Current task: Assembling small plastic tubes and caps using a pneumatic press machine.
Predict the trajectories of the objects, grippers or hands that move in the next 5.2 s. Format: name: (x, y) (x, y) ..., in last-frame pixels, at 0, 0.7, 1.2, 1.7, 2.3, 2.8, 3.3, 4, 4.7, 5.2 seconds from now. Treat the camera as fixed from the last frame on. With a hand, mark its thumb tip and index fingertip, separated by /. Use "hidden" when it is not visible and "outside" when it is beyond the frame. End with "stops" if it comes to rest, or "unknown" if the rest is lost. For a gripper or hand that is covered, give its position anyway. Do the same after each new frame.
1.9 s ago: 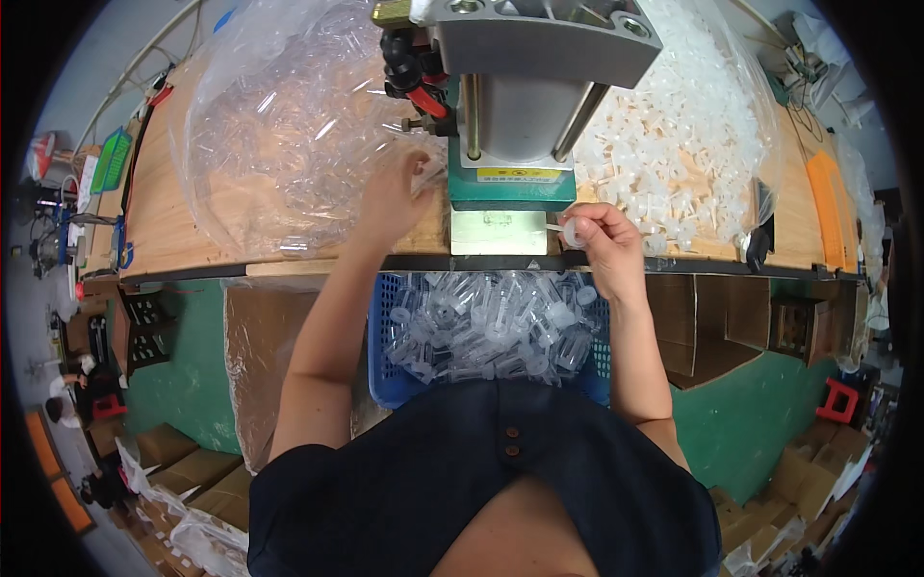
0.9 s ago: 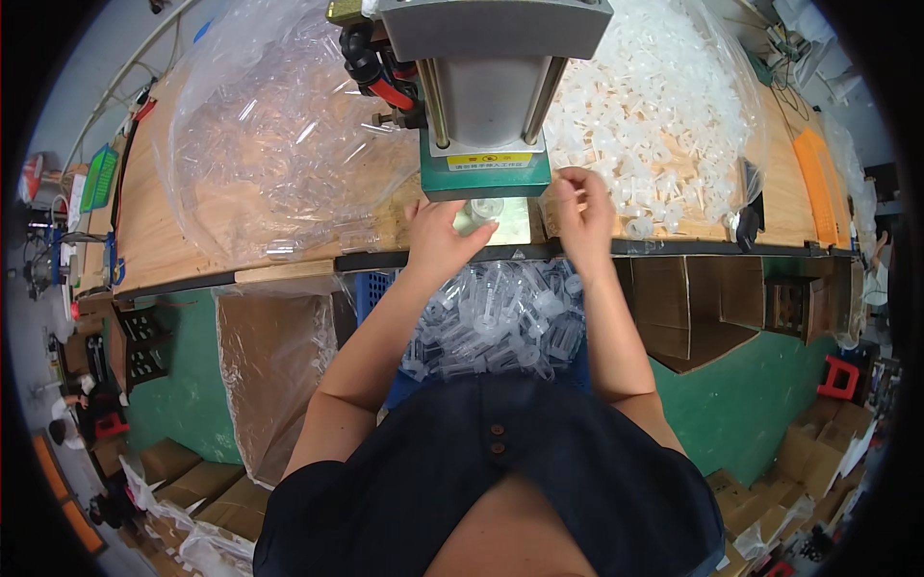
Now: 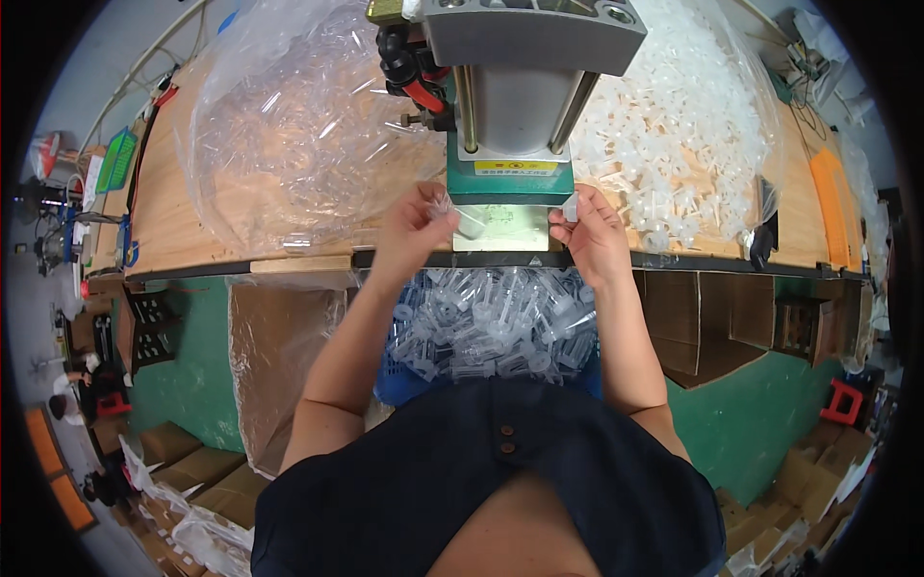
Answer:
clear plastic tube: (459, 218) (482, 217) hidden hidden hidden hidden hidden hidden hidden hidden
white cap with stem: (569, 209) (491, 210) hidden hidden hidden hidden hidden hidden hidden hidden
clear plastic tube: hidden hidden hidden (490, 224) (503, 227) (493, 226) (526, 255) hidden hidden hidden
white cap with stem: hidden hidden (578, 221) (551, 230) (564, 215) (498, 216) (530, 254) hidden hidden hidden
clear plastic tube: hidden hidden hidden hidden hidden hidden hidden (408, 200) (485, 214) hidden
white cap with stem: hidden hidden hidden hidden hidden hidden (626, 189) (650, 207) (495, 206) hidden
left hand: (454, 223)/(449, 198) (509, 228)/(498, 192) (376, 239)/(376, 217) (491, 243)/(493, 208) (496, 242)/(488, 209) (509, 246)/(502, 205) (490, 241)/(480, 196) (419, 211)/(406, 182) (513, 226)/(502, 192) (391, 186)/(373, 161)
right hand: (585, 194)/(572, 187) (560, 173)/(566, 168) (577, 218)/(576, 211) (563, 210)/(548, 208) (574, 200)/(560, 193) (542, 216)/(540, 208) (623, 202)/(637, 180) (645, 201)/(642, 191) (590, 194)/(603, 188) (618, 198)/(611, 192)

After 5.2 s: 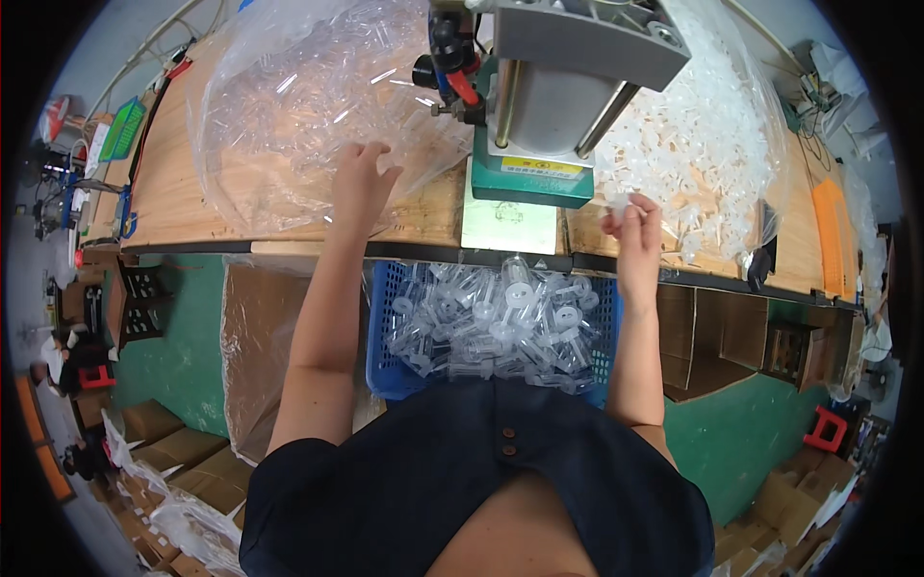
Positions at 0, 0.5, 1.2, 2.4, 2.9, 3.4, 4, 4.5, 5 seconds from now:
clear plastic tube: hidden (434, 146) (514, 229) hidden hidden hidden hidden hidden hidden
white cap with stem: (621, 206) (574, 221) (522, 218) hidden hidden hidden hidden hidden hidden
clear plastic tube: hidden hidden hidden (400, 210) (506, 236) (494, 216) hidden hidden hidden
white cap with stem: hidden hidden hidden (606, 220) (538, 234) (504, 211) hidden hidden hidden
clear plastic tube: hidden hidden hidden hidden hidden hidden (415, 211) (496, 216) hidden
white cap with stem: hidden hidden hidden hidden hidden hidden (560, 230) (505, 211) hidden
left hand: (404, 176)/(388, 149) (435, 165)/(418, 133) (527, 242)/(521, 206) (406, 233)/(400, 201) (507, 257)/(506, 223) (521, 225)/(509, 191) (432, 230)/(416, 200) (523, 229)/(511, 195) (374, 167)/(345, 143)
right hand: (628, 209)/(621, 202) (583, 211)/(567, 205) (520, 240)/(536, 203) (606, 212)/(609, 206) (556, 218)/(542, 209) (633, 214)/(636, 202) (573, 218)/(562, 215) (579, 207)/(591, 192) (630, 199)/(626, 200)

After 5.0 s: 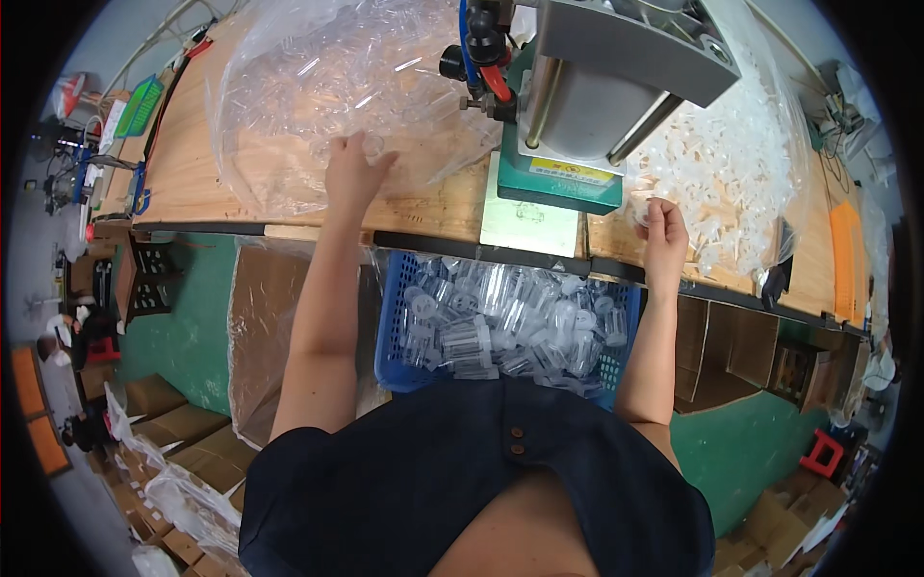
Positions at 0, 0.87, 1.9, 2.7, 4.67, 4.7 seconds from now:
clear plastic tube: (370, 146) (515, 210) hidden hidden hidden hidden
white cap with stem: (642, 212) (525, 209) hidden hidden hidden hidden
left hand: (394, 156)/(366, 130) (536, 226)/(528, 183) (537, 239)/(533, 202) (455, 212)/(455, 184) (510, 225)/(516, 184) (482, 210)/(487, 168)
right hand: (651, 207)/(647, 207) (622, 202)/(636, 203) (552, 233)/(573, 203) (600, 213)/(595, 209) (643, 228)/(650, 231) (643, 227)/(648, 231)

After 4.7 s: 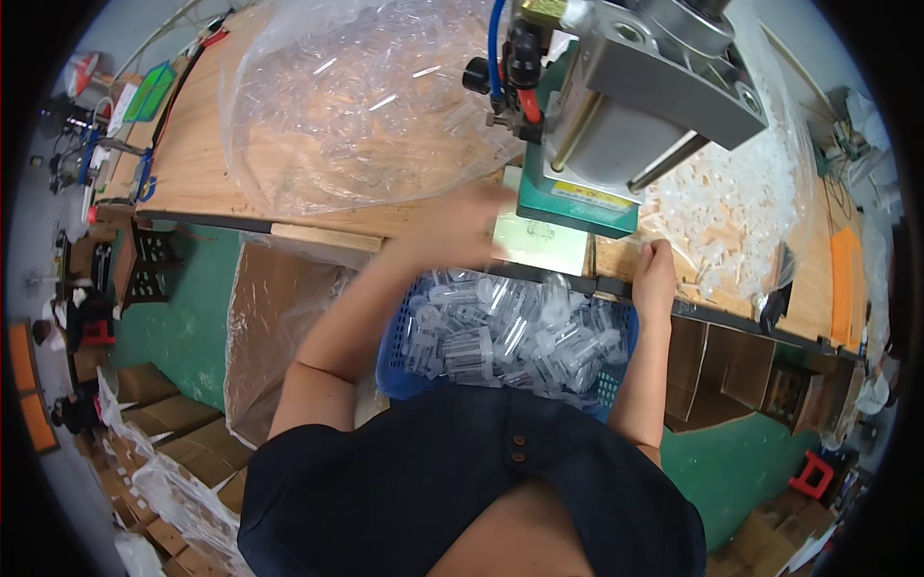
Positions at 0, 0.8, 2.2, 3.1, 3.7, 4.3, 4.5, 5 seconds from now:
white cap with stem: (644, 245) (544, 233) hidden hidden hidden hidden hidden hidden
white cap with stem: hidden hidden (601, 242) (558, 236) (532, 233) (535, 229) (538, 228) hidden
left hand: (488, 224)/(495, 182) (540, 255)/(540, 220) (520, 255)/(523, 224) (532, 240)/(529, 207) (502, 224)/(508, 190) (543, 245)/(541, 212) (545, 252)/(540, 220) (441, 342)/(448, 287)
right hand: (647, 244)/(652, 249) (549, 244)/(556, 220) (590, 243)/(602, 238) (616, 213)/(618, 192) (569, 239)/(579, 207) (592, 257)/(610, 231) (640, 284)/(649, 266) (638, 353)/(604, 353)

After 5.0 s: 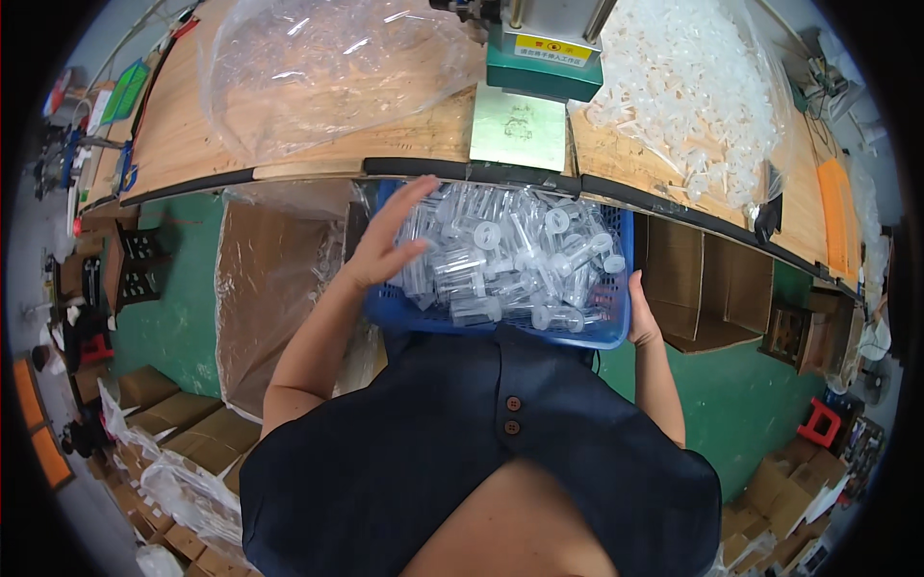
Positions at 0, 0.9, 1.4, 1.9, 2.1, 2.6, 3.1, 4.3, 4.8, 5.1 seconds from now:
blue plastic basket: (500, 263) (477, 299) (266, 277) (275, 348) (298, 318) (219, 331) (521, 299) (501, 249) stops
clear plastic bag of tubes: (339, 69) (339, 69) (339, 69) (339, 69) (339, 69) (339, 69) (339, 69) (339, 69) (339, 69) (332, 4)
left hand: (428, 247)/(433, 193) (352, 293)/(386, 291) (226, 430)/(221, 392) (267, 373)/(232, 356) (310, 344)/(275, 310) (215, 491)/(138, 403) (359, 291)/(398, 271) (334, 79)/(329, 87) outside outside
right hand: (635, 268)/(600, 275) (632, 310)/(610, 300) (403, 163)/(360, 177) (550, 239)/(539, 242) (558, 253)/(550, 252) (572, 265)/(575, 234) (680, 279)/(667, 251) (627, 110)/(626, 89) (608, 164)/(612, 147) (605, 173)/(610, 167)

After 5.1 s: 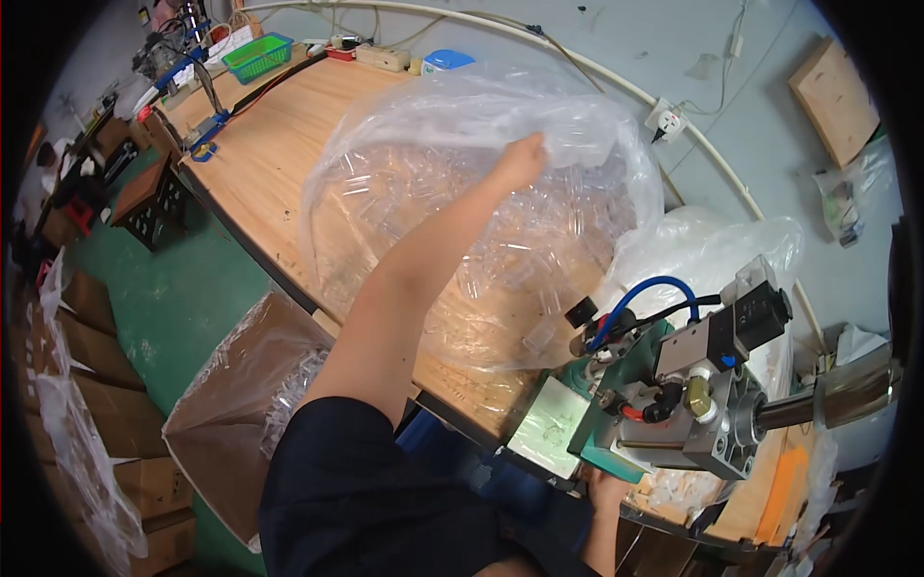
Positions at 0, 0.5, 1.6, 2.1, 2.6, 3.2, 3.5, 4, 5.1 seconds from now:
clear plastic bag of tubes: (484, 216) (490, 245) (463, 277) stops
left hand: (540, 158)/(541, 148) (384, 50)/(420, 36) (447, 270)/(425, 239) (427, 378)/(427, 353) (428, 368)/(413, 358) (435, 369)/(431, 342) (440, 365)/(434, 338) (475, 396)/(474, 371) (546, 441)/(554, 414)
right hand: (596, 463)/(602, 457) (602, 461)/(606, 452) (600, 448)/(614, 440) (663, 446)/(664, 440) (631, 331)/(631, 315) (658, 419)/(668, 399) (652, 479)/(655, 475) (636, 473)/(646, 460) (607, 459)/(606, 447)

